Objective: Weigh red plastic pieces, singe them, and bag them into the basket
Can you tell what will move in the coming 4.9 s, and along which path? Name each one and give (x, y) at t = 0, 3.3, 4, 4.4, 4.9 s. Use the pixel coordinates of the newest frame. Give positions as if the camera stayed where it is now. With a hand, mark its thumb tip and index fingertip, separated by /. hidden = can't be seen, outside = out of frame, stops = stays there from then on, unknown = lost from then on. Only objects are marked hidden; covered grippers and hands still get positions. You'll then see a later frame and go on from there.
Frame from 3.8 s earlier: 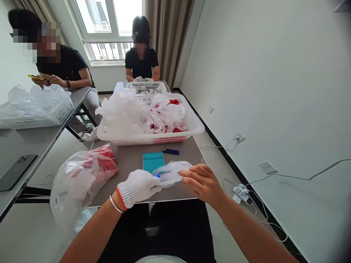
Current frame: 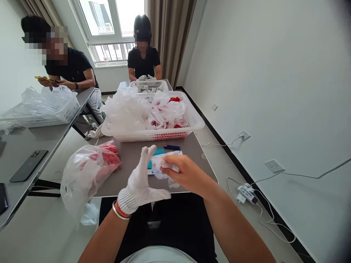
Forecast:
red plastic piece: hidden (132, 158) (156, 156) (156, 156) (154, 153)
left hand: (169, 188)/(145, 148) (141, 168)/(138, 157) (140, 169)/(138, 158) (140, 169)/(138, 159) (138, 165)/(138, 157)
right hand: (161, 165)/(166, 173) (133, 160)/(131, 159) (184, 148)/(182, 148) (163, 155)/(161, 153) (156, 153)/(154, 152)

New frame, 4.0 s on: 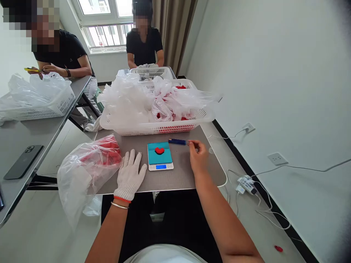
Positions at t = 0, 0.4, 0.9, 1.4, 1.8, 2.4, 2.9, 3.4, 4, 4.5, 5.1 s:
red plastic piece: (160, 150) (160, 150) (158, 147) (160, 148) (150, 138) (153, 140) (162, 146) (161, 146) (161, 146) (159, 145) (151, 148)
blue lighter: (177, 142) (177, 142) (177, 142) (177, 142) (176, 140) (177, 139) (172, 145) (170, 148) (170, 148) (171, 148) (168, 151)
left hand: (143, 165)/(140, 153) (143, 165)/(140, 154) (141, 161)/(141, 152) (158, 148)/(161, 144) (150, 141)/(148, 136) (154, 143)/(151, 138) (161, 150)/(158, 144) (161, 151)/(158, 145) (161, 150)/(158, 144) (159, 149)/(157, 143) (155, 146)/(152, 146)
right hand: (191, 142)/(188, 141) (168, 150)/(166, 147) (160, 147)/(158, 146) (165, 143)/(162, 145) (173, 141)/(173, 139) (172, 139)/(170, 141) (173, 138)/(178, 150) (172, 142)/(174, 153) (172, 142)/(174, 153) (171, 143)/(174, 154) (158, 152)/(157, 152)

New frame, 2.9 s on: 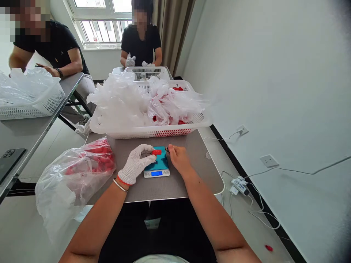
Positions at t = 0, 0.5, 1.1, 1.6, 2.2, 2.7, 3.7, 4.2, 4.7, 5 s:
red plastic piece: (157, 152) (156, 153) (156, 153) (154, 151) (146, 154) (154, 153) (155, 151) (155, 150) (153, 150) (152, 150)
blue lighter: (168, 152) (165, 154) (166, 154) (166, 155) (164, 159) (163, 156) (166, 153) (165, 152) (168, 144) (174, 148)
left hand: (156, 157)/(153, 150) (156, 158)/(153, 150) (156, 157)/(153, 150) (154, 155)/(152, 148) (150, 151)/(147, 151) (151, 156)/(154, 146) (154, 155)/(154, 150) (153, 154)/(153, 149) (151, 153)/(151, 147) (150, 152)/(153, 147)
right hand: (169, 143)/(174, 157) (168, 147)/(170, 159) (168, 147)/(170, 159) (167, 148)/(170, 160) (153, 159)/(152, 159) (155, 155)/(154, 151) (168, 148)/(167, 158) (167, 149)/(167, 159) (170, 144)/(168, 148) (171, 145)/(173, 145)

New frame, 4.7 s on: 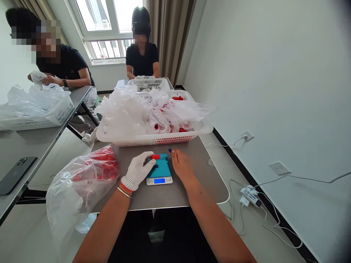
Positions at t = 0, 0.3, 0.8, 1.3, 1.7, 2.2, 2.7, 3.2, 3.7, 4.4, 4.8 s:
red plastic piece: (156, 157) (154, 157) (158, 163) (159, 161) (163, 156) (162, 159) (160, 160) (149, 156) hidden hidden (148, 162)
blue lighter: (171, 151) (176, 156) (184, 161) stops
thin white plastic bag: hidden hidden hidden hidden hidden hidden hidden hidden (132, 115) (163, 133) (170, 165)
left hand: (154, 161)/(154, 155) (153, 159)/(156, 154) (157, 163)/(155, 160) (157, 162)/(159, 161) (155, 161)/(155, 159) (159, 164)/(159, 162) (157, 161)/(155, 164) (147, 154)/(149, 146) (144, 154)/(145, 156) (131, 150)/(139, 146) (157, 167)/(158, 164)
right hand: (172, 151)/(171, 156) (173, 152)/(176, 152) (158, 161)/(159, 163) (159, 162)/(159, 160) (163, 157)/(162, 156) (162, 158)/(160, 159) (159, 162)/(159, 161) (164, 154)/(158, 145) (130, 117)/(129, 118) (161, 134)/(164, 126) (167, 168)/(168, 162)

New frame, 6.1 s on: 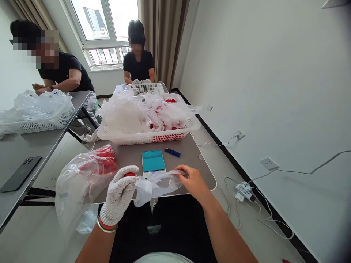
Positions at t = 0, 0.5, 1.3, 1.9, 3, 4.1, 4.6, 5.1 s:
red plastic piece: (130, 175) (139, 175) (155, 175) (163, 182) (165, 186) hidden hidden hidden
thin white plastic bag: (157, 184) (156, 182) (169, 187) (179, 189) (183, 190) (164, 185) (152, 194) (164, 204)
right hand: (175, 172)/(175, 172) (179, 172)/(179, 177) (178, 172)/(166, 170) (189, 184)/(170, 183) (206, 186)/(193, 201) (179, 176)/(176, 183) (168, 206)/(156, 213) (157, 213)/(163, 208)

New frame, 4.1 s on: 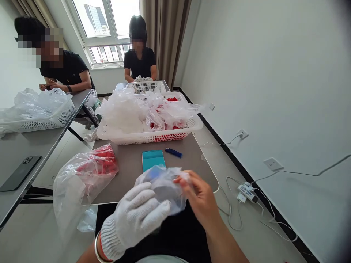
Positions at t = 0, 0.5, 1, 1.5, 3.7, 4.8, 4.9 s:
thin white plastic bag: (163, 188) (152, 197) (164, 209) (169, 187) hidden hidden hidden
red plastic piece: hidden hidden hidden hidden (127, 169) (155, 159) (155, 159)
left hand: (158, 207)/(171, 208) (168, 238)/(180, 227) unknown
right hand: (180, 179)/(176, 186) (167, 212)/(155, 218) (156, 219)/(162, 213) (181, 187)/(184, 168) (126, 172)/(122, 169) (162, 156)/(161, 154) (159, 160)/(157, 156)

